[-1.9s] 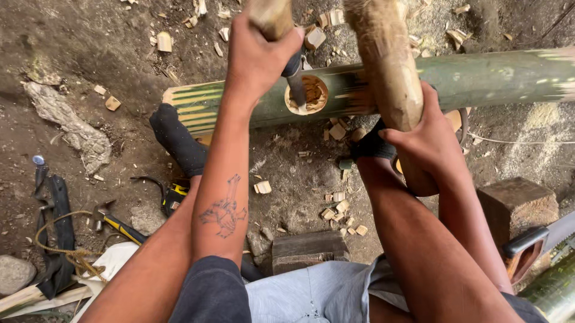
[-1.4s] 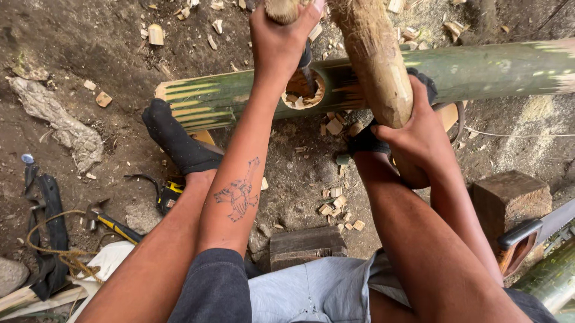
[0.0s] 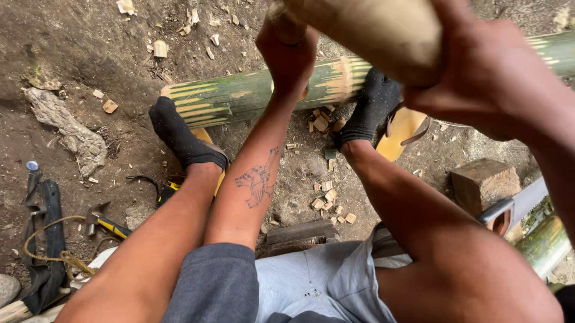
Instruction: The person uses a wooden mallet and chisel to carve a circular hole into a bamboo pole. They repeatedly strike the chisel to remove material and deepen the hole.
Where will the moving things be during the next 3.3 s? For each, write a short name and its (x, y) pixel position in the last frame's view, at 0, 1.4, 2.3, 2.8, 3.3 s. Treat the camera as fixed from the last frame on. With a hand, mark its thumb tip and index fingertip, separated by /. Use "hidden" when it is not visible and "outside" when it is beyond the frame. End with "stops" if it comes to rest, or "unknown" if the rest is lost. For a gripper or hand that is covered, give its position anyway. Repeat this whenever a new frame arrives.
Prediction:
thick wooden log mallet: (382, 31) (399, 88) (390, 93) (395, 80) (400, 87)
wooden-handled chisel: (287, 31) (282, 60) (299, 52) (306, 46) (317, 48)
left hand: (306, 22)/(299, 18) (303, 45)/(292, 38) (307, 16)/(305, 29) (325, 36)/(319, 45) (342, 48)/(335, 36)
right hand: (427, 93)/(441, 13) (384, 136)/(423, 26) (370, 154)/(405, 104) (393, 136)/(435, 50) (397, 126)/(441, 45)

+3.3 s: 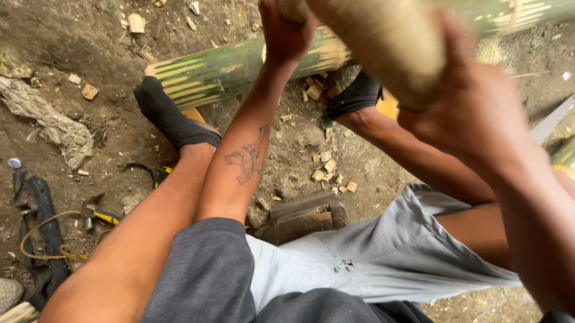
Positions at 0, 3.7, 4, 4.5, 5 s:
thick wooden log mallet: (386, 45) (376, 57) (458, 86) (374, 70) (343, 63)
wooden-handled chisel: (291, 13) hidden (312, 24) (277, 28) (297, 6)
right hand: (386, 91)/outside (389, 123)/(423, 39) (419, 137)/(483, 61) (369, 141)/(403, 84) (350, 134)/(369, 92)

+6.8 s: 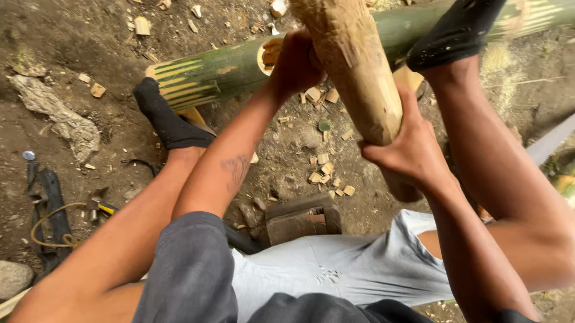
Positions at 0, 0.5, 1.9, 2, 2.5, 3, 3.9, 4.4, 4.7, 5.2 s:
thick wooden log mallet: (355, 67) (346, 70) (377, 53) (378, 46) (346, 49) (339, 60) (330, 74) (361, 65) (344, 65) (265, 62)
wooden-handled chisel: (314, 56) (308, 65) (242, 43) (241, 44) (239, 50) (239, 51) (249, 49) (227, 50) (225, 59) (233, 66)
left hand: (331, 49)/(325, 55) (323, 56)/(319, 50) (243, 3)/(231, 21) (243, 11)/(224, 12) (247, 28)/(225, 27) (259, 35)/(233, 33) (262, 44)/(257, 48) (227, 24)/(232, 30) (226, 37)/(228, 39) (242, 46)/(245, 60)
right hand: (374, 152)/(401, 108) (352, 154)/(383, 99) (374, 116)/(411, 31) (374, 107)/(409, 2) (359, 97)/outside unknown

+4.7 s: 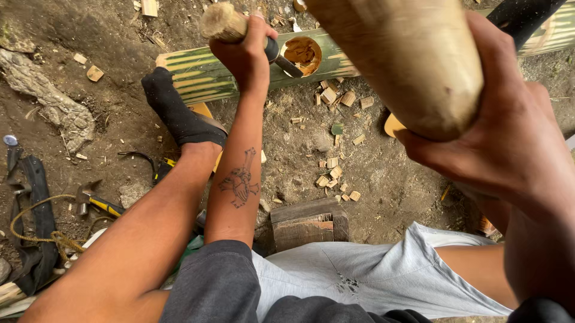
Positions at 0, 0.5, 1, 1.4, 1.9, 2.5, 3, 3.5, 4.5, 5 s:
thick wooden log mallet: (409, 63) (330, 52) (336, 62) (349, 69) (367, 70) (375, 68) (376, 73) (406, 71) (337, 45) (322, 67)
wooden-handled chisel: (253, 43) (257, 51) (266, 52) (274, 40) (285, 22) outside (314, 5) (315, 12) hidden hidden
left hand: (257, 20)/(258, 22) (270, 31)/(270, 47) (303, 30)/(292, 26) (319, 51)/(295, 35) (317, 47)/(311, 36) outside (341, 2)/(338, 5) (336, 18)/(335, 15) (326, 38)/(322, 36) (329, 61)/(316, 36)
right hand: (407, 139)/(458, 13) (364, 118)/(345, 6) (365, 122)/(338, 0) (392, 152)/(406, 22) (391, 158)/(438, 64) (370, 143)/(400, 106) (369, 142)/(399, 103) (390, 146)/(430, 95) (403, 152)/(420, 68) (383, 171)/(392, 93)

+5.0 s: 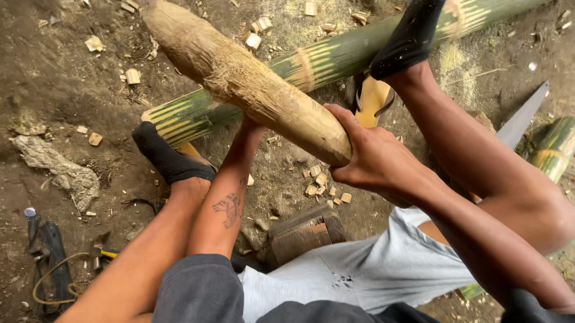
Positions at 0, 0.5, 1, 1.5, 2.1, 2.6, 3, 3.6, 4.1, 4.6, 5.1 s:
thick wooden log mallet: (261, 94) (258, 87) (310, 78) (322, 62) (290, 55) (258, 68) (241, 89) (255, 99) (339, 68) (257, 94) (267, 93)
wooden-handled chisel: hidden hidden (232, 46) (227, 62) (239, 92) (242, 98) (245, 92) (249, 82) (253, 74) (253, 78) (254, 82)
left hand: (282, 86)/(265, 67) (282, 95)/(273, 90) (242, 28)/(240, 28) (244, 49)/(239, 47) (260, 80)/(256, 77) (272, 88)/(267, 85) (277, 97)/(269, 90) (266, 62)/(259, 57) (273, 60)/(267, 58) (282, 106)/(275, 95) (277, 66)/(267, 59)
right hand: (338, 170)/(327, 102) (325, 167)/(325, 107) (333, 149)/(348, 107) (333, 131)/(355, 73) (341, 142)/(351, 43) (332, 157)/(331, 81) (319, 166)/(310, 103) (322, 178)/(324, 121) (350, 150)/(380, 91) (314, 170)/(321, 112) (316, 174)/(329, 121)

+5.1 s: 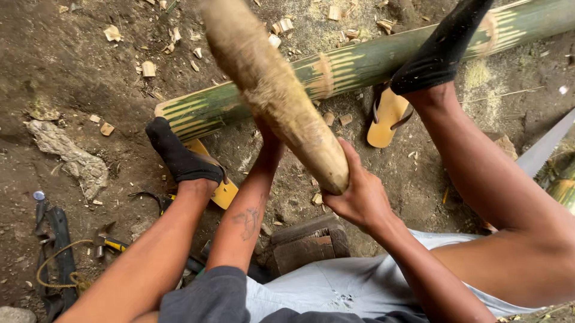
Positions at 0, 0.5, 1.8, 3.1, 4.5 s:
thick wooden log mallet: (280, 103) (375, 91) (332, 71) (304, 83) (348, 59)
wooden-handled chisel: (268, 90) (269, 95) (246, 58) (251, 100) (246, 81)
left hand: (294, 70)/(283, 62) (288, 96)/(281, 91) (274, 47)/(273, 52) (279, 102)/(277, 93) (267, 73)/(261, 72)
right hand: (326, 191)/(343, 138) (364, 186)/(411, 126) (346, 153)/(370, 95) (354, 179)/(374, 100) (357, 143)/(391, 59)

